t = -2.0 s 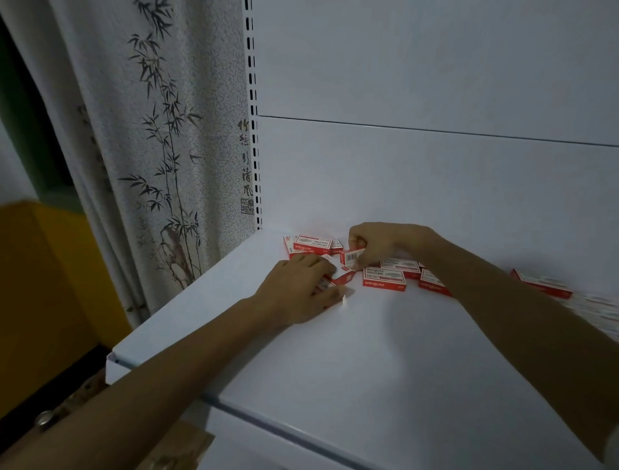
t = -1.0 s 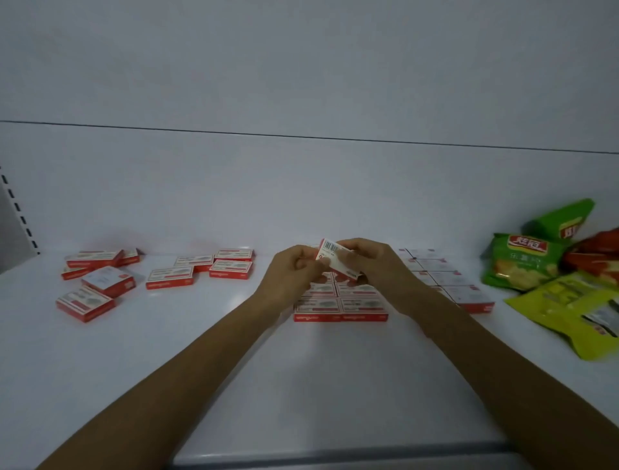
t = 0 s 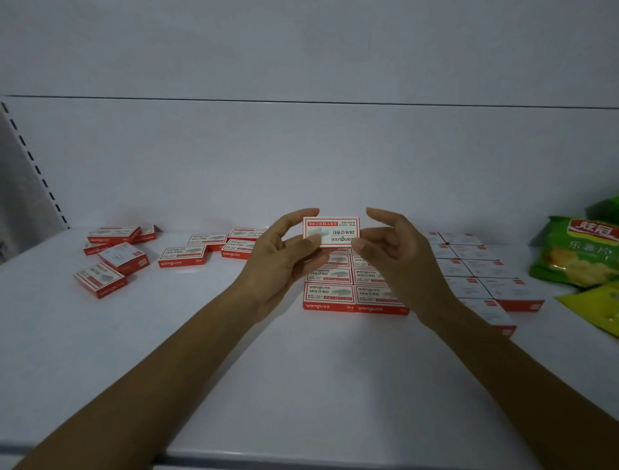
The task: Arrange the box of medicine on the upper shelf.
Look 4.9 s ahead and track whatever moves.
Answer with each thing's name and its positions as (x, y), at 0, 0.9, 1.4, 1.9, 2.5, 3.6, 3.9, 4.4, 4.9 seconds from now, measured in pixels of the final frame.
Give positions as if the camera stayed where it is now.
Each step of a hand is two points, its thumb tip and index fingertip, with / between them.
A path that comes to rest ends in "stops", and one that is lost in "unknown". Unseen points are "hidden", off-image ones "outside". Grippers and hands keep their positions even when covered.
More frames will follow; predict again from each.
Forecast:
red and white printed box: (331, 232) (371, 225) (366, 266) (367, 245) (359, 234) (370, 235) stops
red and white printed box: (207, 240) (207, 240) (207, 240) (207, 240) (207, 240) (207, 240) (207, 240) (202, 223) (275, 207)
left hand: (319, 238)/(321, 214) (362, 277)/(359, 222) (347, 291)/(342, 267) (357, 298)/(356, 276) (357, 300)/(354, 276) (211, 272)/(197, 229) (199, 268)/(186, 231) (195, 263)/(180, 225) (271, 209)/(281, 202)
right hand: (352, 237)/(364, 209) (366, 224)/(362, 211) (370, 252)/(372, 237) (361, 249)/(371, 255) (356, 240)/(361, 237) (250, 241)/(251, 226) (223, 243)/(210, 221) (201, 231)/(197, 211) (275, 227)/(270, 176)

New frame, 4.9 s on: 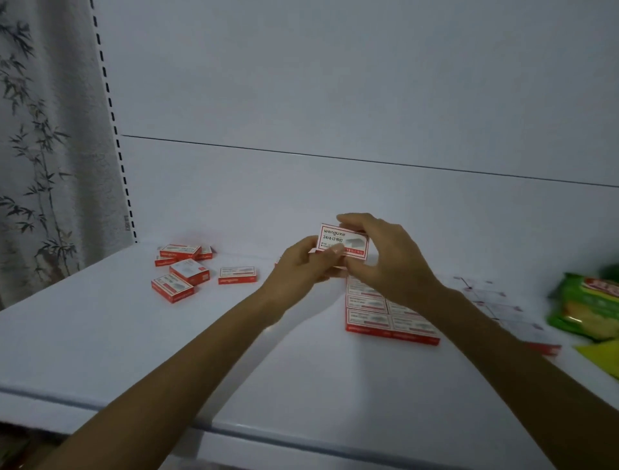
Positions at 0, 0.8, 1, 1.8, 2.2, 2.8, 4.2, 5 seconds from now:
red and white printed box: (343, 241) (388, 282) (379, 305) (366, 278) stops
white box with red sides: (190, 271) (190, 271) (190, 271) (190, 271) (190, 271) (190, 271) (189, 264) (255, 258)
left hand: (341, 243)/(344, 238) (387, 296)/(370, 261) (386, 322)/(381, 276) (377, 319)/(369, 291) (378, 321)/(371, 291) (367, 307)/(350, 269) (180, 273)/(197, 242) (246, 248)/(253, 248)
right hand: (340, 257)/(339, 217) (391, 291)/(402, 264) (385, 308)/(392, 280) (370, 290)/(371, 284) (364, 292)/(370, 284) (359, 290)/(361, 271) (180, 267)/(190, 248) (237, 274)/(259, 240)

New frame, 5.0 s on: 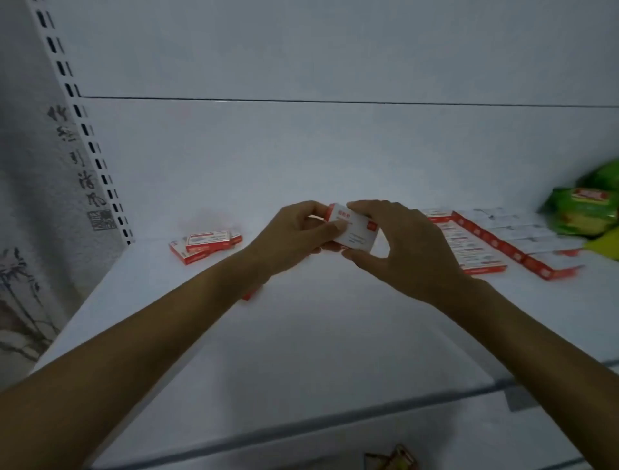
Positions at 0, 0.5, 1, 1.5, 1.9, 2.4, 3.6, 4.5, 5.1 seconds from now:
white box with red sides: (353, 229) outside outside (616, 269) (588, 263) (589, 262) (599, 262) stops
left hand: (342, 220)/(340, 219) outside outside outside/(604, 244) outside/(593, 256) outside/(579, 258) (577, 305)/(539, 250) (316, 392)/(264, 310) (226, 316)/(199, 259)
right hand: (345, 251)/(351, 208) outside outside outside/(609, 253) (603, 275)/(583, 253) (603, 270)/(581, 249) (592, 317)/(548, 263) (284, 320)/(265, 277) (214, 247)/(220, 221)

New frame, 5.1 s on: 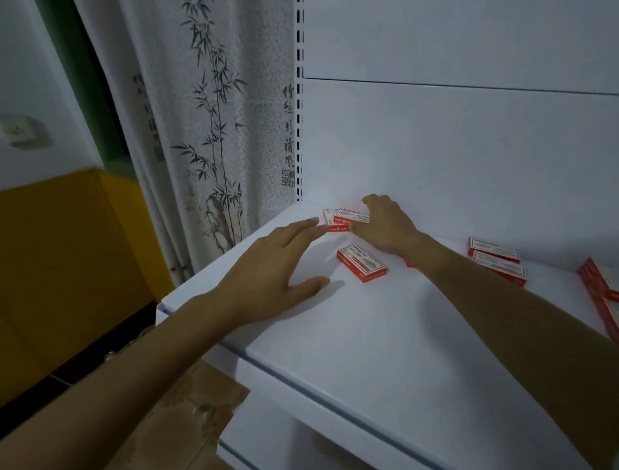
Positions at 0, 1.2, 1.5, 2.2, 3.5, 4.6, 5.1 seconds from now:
red and white printed box: (352, 217) (350, 225) (338, 223) (345, 212) outside outside outside
left hand: (329, 277)/(328, 223) (337, 227)/(344, 219) (330, 214)/(338, 216) (338, 205)/(362, 196) outside outside outside
right hand: (349, 223)/(364, 202) (332, 234)/(359, 219) (309, 247)/(358, 207) (316, 232)/(367, 191) outside outside outside

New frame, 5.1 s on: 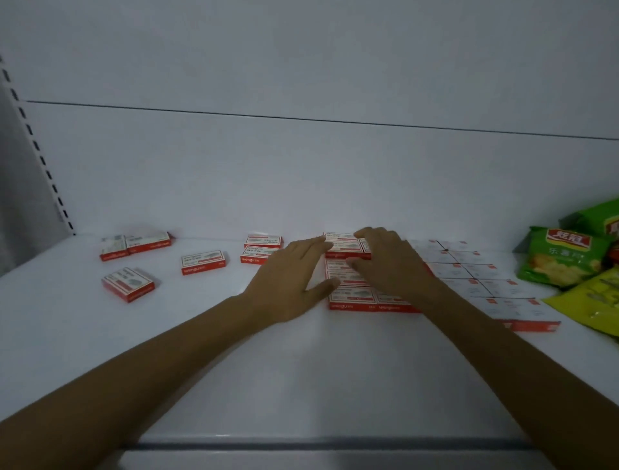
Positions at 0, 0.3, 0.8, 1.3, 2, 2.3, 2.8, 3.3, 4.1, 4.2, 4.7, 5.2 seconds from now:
red and white printed box: (203, 261) (203, 261) (203, 261) (285, 238) (355, 239) (351, 243) (341, 264) (340, 260) (347, 259) stops
red and white printed box: (148, 240) (148, 240) (148, 240) (148, 240) (148, 240) (148, 240) (148, 240) (148, 240) (148, 240) (148, 240) (154, 253) (192, 259)
left hand: (338, 278)/(330, 240) (240, 295)/(233, 254) (209, 264)/(183, 230) (262, 278)/(246, 220) (331, 287)/(318, 240) (334, 288)/(332, 262) (329, 290)/(327, 273) (330, 290)/(336, 273) (166, 286)/(185, 269) (126, 286)/(146, 267) (93, 258)/(115, 244) (156, 271)/(175, 236)
right hand: (346, 254)/(356, 230) (264, 266)/(271, 241) (213, 270)/(207, 247) (286, 256)/(285, 221) (357, 252)/(359, 221) (352, 256)/(355, 226) (343, 281)/(342, 261) (340, 277)/(343, 258) (206, 257)/(213, 240) (166, 258)/(175, 242) (145, 252)/(154, 238) (190, 248)/(180, 249)

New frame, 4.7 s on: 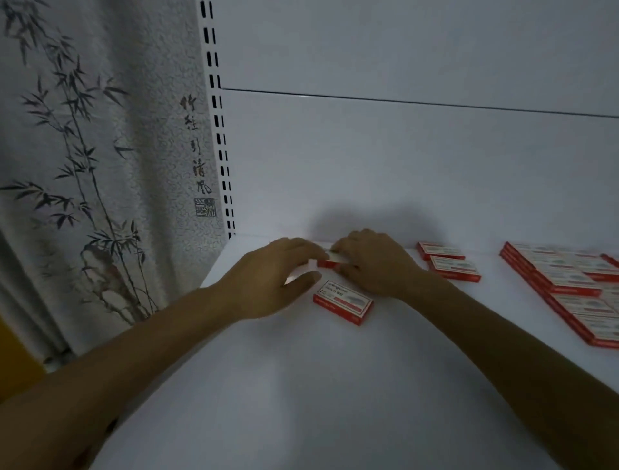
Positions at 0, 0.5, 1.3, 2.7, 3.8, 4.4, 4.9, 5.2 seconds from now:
red and white printed box: (331, 260) (402, 273) (415, 245) outside outside stops
left hand: (320, 273)/(326, 254) (390, 291)/(394, 249) (403, 266)/(393, 229) outside/(586, 282) outside/(587, 284) outside/(597, 276) (521, 345)/(480, 300) (359, 340)/(346, 296)
right hand: (334, 261)/(332, 244) (407, 263)/(393, 263) (429, 239)/(420, 235) outside/(617, 266) outside outside/(618, 266) (483, 311)/(468, 277) (336, 300)/(339, 262)

